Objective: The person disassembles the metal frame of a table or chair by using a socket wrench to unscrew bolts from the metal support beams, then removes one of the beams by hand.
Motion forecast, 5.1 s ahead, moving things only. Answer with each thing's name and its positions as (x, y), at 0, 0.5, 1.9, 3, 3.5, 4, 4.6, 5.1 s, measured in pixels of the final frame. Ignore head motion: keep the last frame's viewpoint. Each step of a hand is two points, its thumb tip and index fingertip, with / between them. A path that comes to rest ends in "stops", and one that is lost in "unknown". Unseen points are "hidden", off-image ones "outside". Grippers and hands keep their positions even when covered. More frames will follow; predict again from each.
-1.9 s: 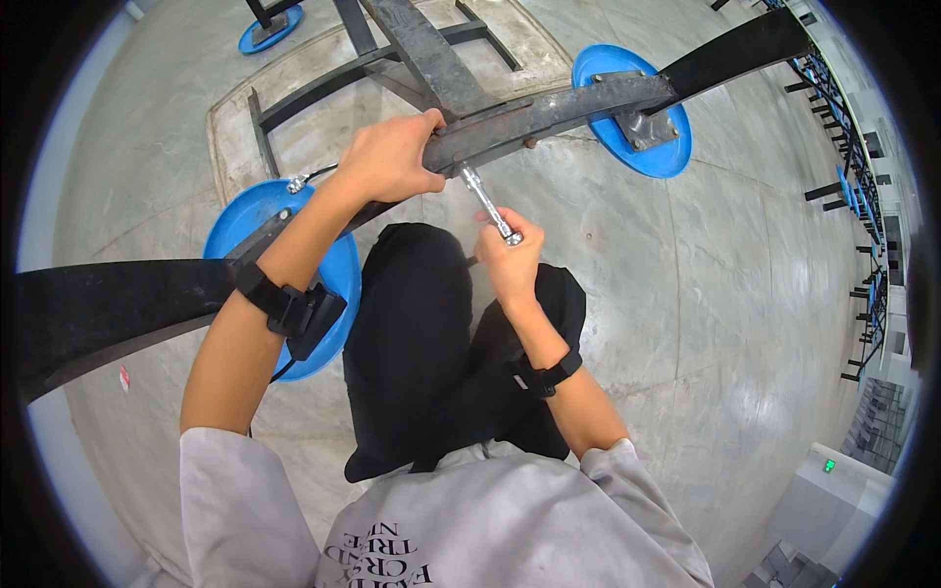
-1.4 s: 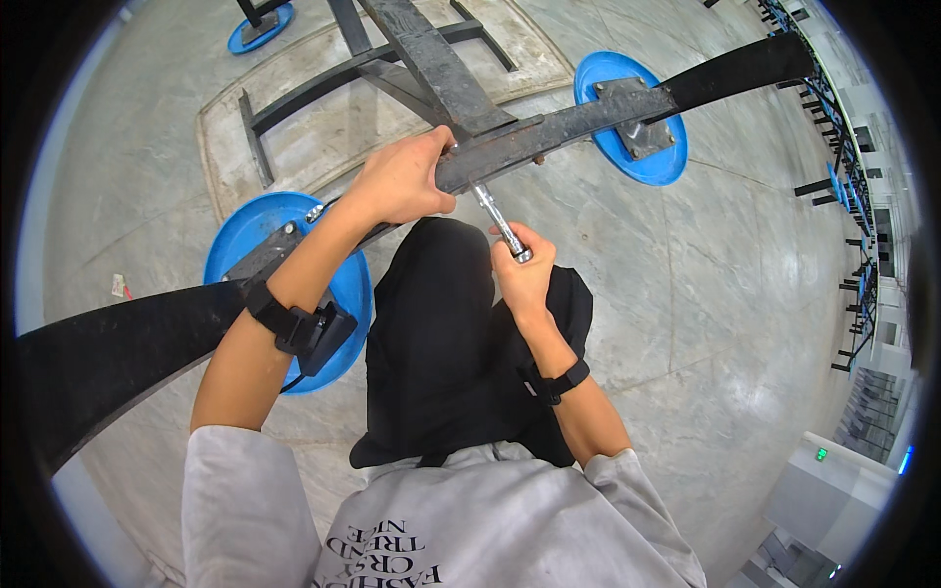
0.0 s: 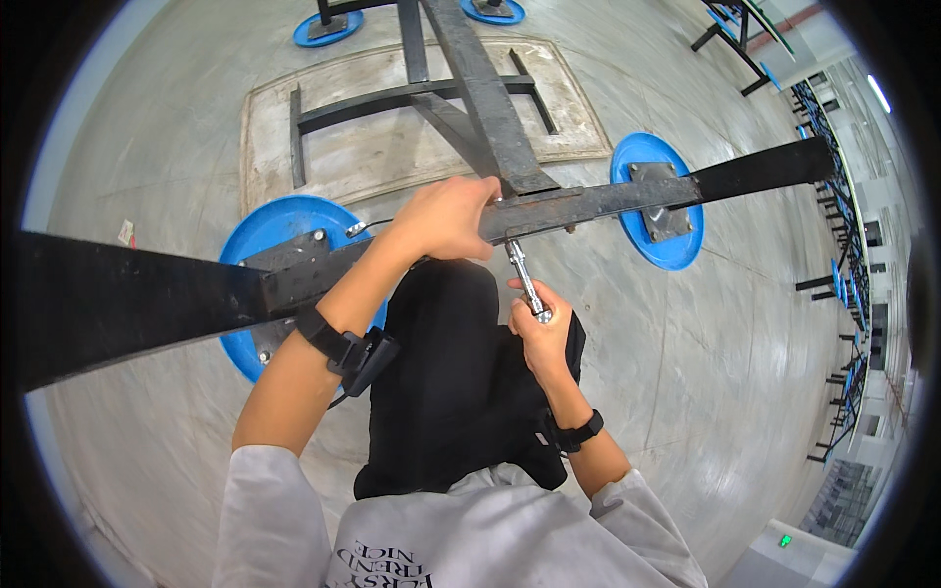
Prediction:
chrome socket ratchet with black grip: (534, 298) (525, 300) (521, 275) (509, 283) (508, 289) (510, 289) (507, 289) (501, 272)
slim silver double-ended wrench: (384, 222) (364, 218) (367, 214) hidden (363, 211) (370, 212) (386, 207) (418, 197)
left hand: (482, 247)/(487, 198) (474, 244)/(482, 198) (480, 235)/(487, 190) (465, 209)/(472, 192) (432, 195)/(447, 187) (415, 212)/(434, 201) (408, 205)/(432, 201) (419, 205)/(440, 199)
right hand: (513, 303)/(508, 288) (504, 303)/(499, 281) (519, 287)/(526, 275) (505, 292)/(499, 277) (500, 294)/(495, 278) (497, 292)/(490, 277) (504, 290)/(503, 278) (497, 284)/(506, 274)

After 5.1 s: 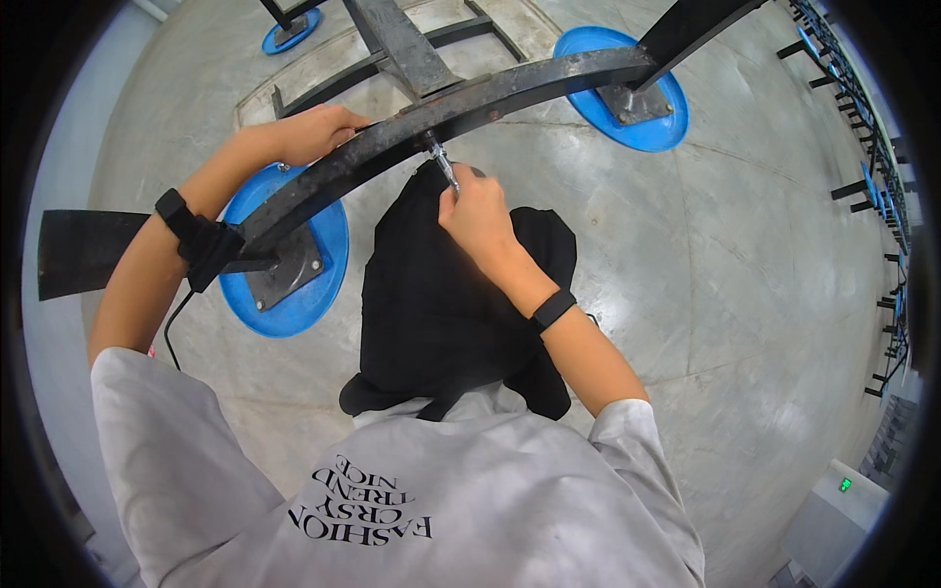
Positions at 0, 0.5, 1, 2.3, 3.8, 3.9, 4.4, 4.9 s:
chrome socket ratchet with black grip: (450, 178) (447, 167) (446, 162) (465, 183) (508, 181) (506, 198) (525, 196) (494, 197)
slim silver double-ended wrench: (353, 131) (337, 133) (361, 106) (383, 106) (360, 139) stops
left hand: (353, 136)/(376, 128) (361, 125)/(369, 122) (368, 104)/(366, 107) (363, 110)/(356, 111) (340, 147)/(356, 142) (338, 150)/(357, 145) stops
right hand: (449, 191)/(456, 180) (455, 191)/(460, 185) (459, 196)/(463, 183) (449, 189)/(439, 177) (487, 183)/(491, 175) (489, 200)/(493, 191) (506, 199)/(506, 188) (477, 199)/(477, 189)

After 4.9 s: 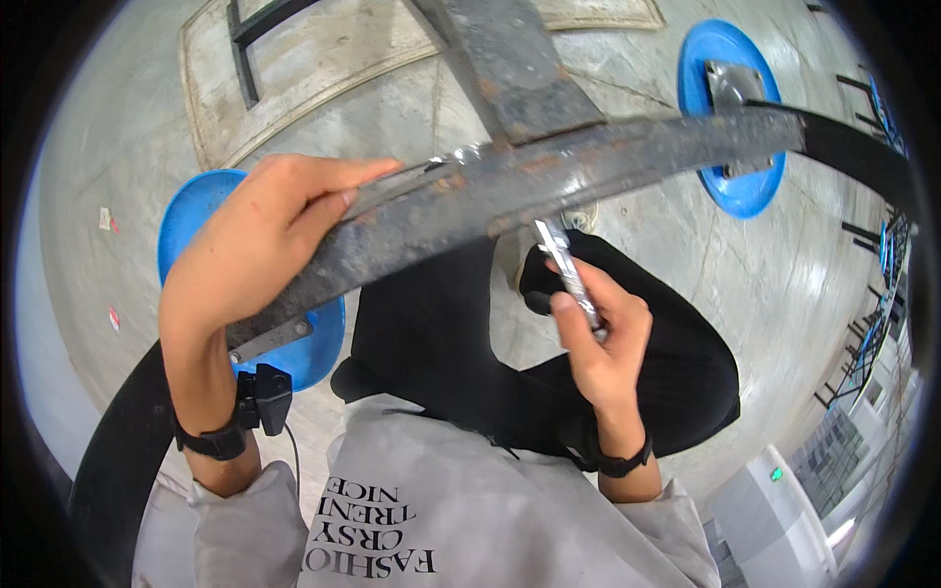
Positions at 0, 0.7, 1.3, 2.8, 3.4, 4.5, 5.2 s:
chrome socket ratchet with black grip: (582, 298) (559, 326) (526, 311) (530, 326) (521, 323) (530, 332) (540, 336)
slim silver double-ended wrench: (379, 179) (373, 157) (382, 166) (380, 184) (288, 151) (357, 179) (317, 142)
left hand: (342, 202)/(388, 173) (361, 177)/(309, 191) (323, 196)/(332, 162) (324, 204)/(339, 171) (255, 204)/(272, 164) (335, 208)/(373, 170) (234, 211)/(264, 151)
right hand: (560, 297)/(557, 268) (542, 326)/(537, 295) (510, 314)/(505, 287) (510, 328)/(504, 298) (500, 327)/(496, 293) (509, 333)/(505, 293) (513, 332)/(509, 299)

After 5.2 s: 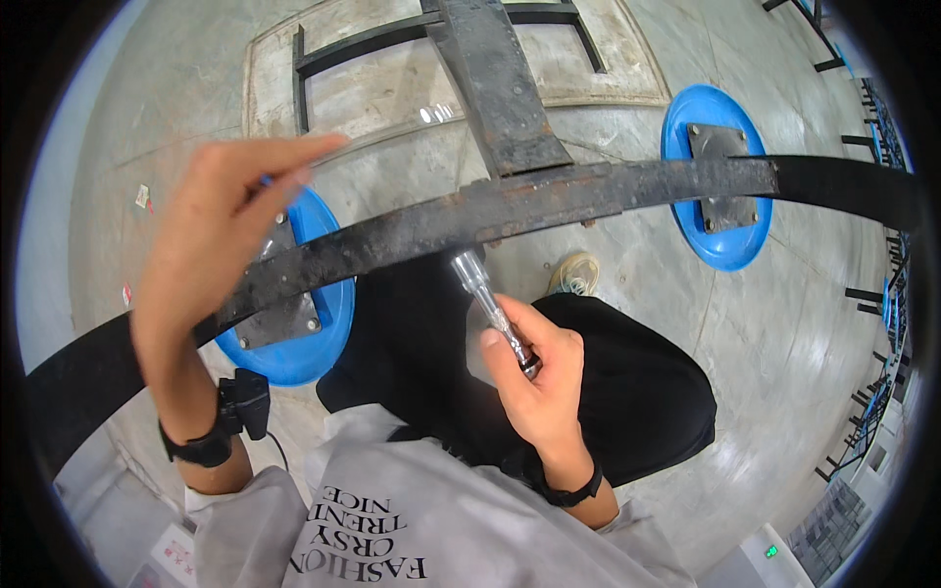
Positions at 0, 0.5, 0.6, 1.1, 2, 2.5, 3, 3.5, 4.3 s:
chrome socket ratchet with black grip: (510, 337) (505, 329) (511, 327) (509, 328) (501, 325) (503, 336) (492, 314) (533, 304) (569, 351)
slim silver double-ended wrench: (353, 143) (362, 205) (366, 209) (378, 202) (384, 200) (384, 204) (360, 64) (407, 175) (393, 211)
left hand: (285, 175)/(316, 141) (346, 210)/(373, 190) (342, 221)/(371, 201) (349, 225)/(386, 203) (359, 215)/(405, 186) (362, 214)/(409, 184) (487, 157)/(510, 126) (384, 180)/(405, 162) (411, 214)/(436, 196)
right hand: (486, 328)/(485, 301) (484, 327)/(483, 304) (487, 325)/(486, 301) (487, 326)/(488, 303) (481, 321)/(480, 299) (480, 324)/(480, 302) (476, 302)/(477, 287) (519, 312)/(516, 296) (558, 354)/(556, 334)

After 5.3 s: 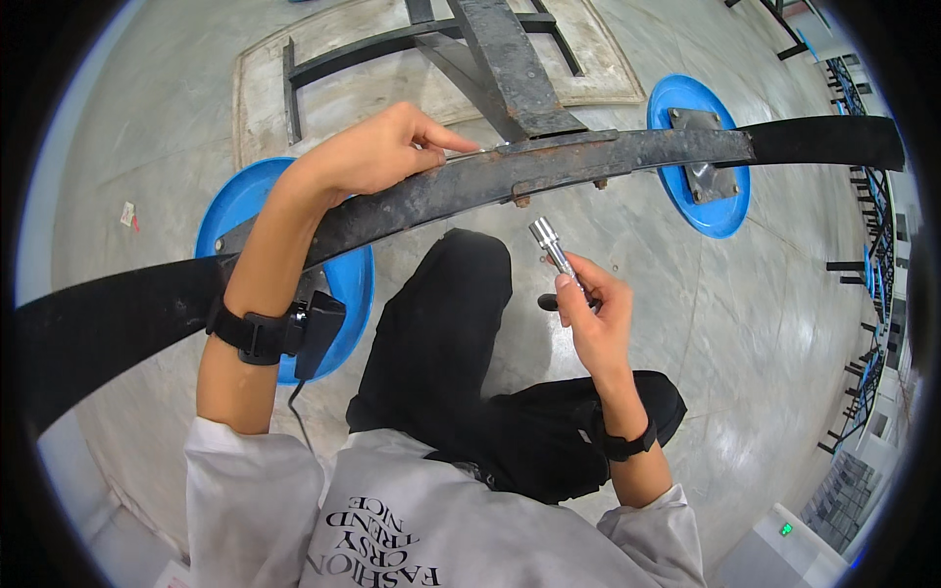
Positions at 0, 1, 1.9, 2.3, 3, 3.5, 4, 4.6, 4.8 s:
chrome socket ratchet with black grip: (568, 275) (532, 266) (541, 258) (537, 262) (523, 267) (522, 257) (515, 251) (544, 279) (541, 280)
slim silver double-ended wrench: (450, 154) hidden hidden hidden (327, 185) (342, 203) (356, 174) (352, 167) (350, 166)
left hand: (440, 165)/(469, 155) (459, 201)/(464, 131) (463, 200)/(470, 125) (460, 206)/(478, 120) (509, 183)/(465, 118) (521, 189)/(476, 134) (520, 184)/(473, 125) (530, 182)/(480, 121) (529, 184)/(477, 119)
right hand: (559, 282)/(553, 263) (505, 273)/(524, 221) (529, 268)/(521, 245) (516, 270)/(506, 246) (502, 276)/(490, 236) (507, 267)/(493, 239) (516, 267)/(521, 242) (528, 274)/(526, 272) (526, 273)/(528, 272)

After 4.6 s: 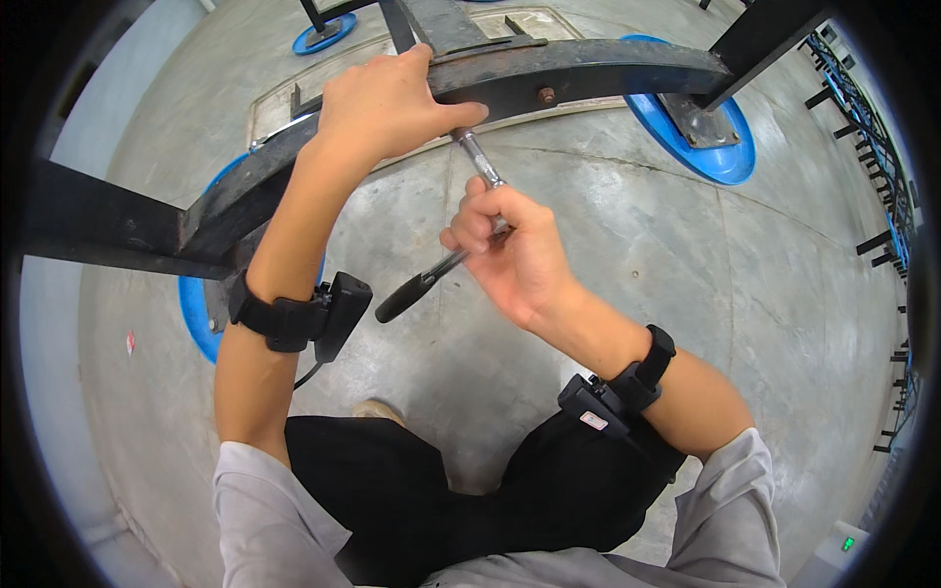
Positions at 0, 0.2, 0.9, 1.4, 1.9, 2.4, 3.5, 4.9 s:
chrome socket ratchet with black grip: (497, 210) (495, 214) (480, 205) (490, 197) (492, 197) (486, 197) (475, 198) (497, 219)
right hand: (474, 204)/(473, 204) (473, 205)/(477, 205) (478, 217)/(487, 195) (470, 208)/(442, 169) (460, 209)/(450, 179) (465, 218)/(471, 190) (461, 213)/(466, 186) (475, 192)/(442, 164)

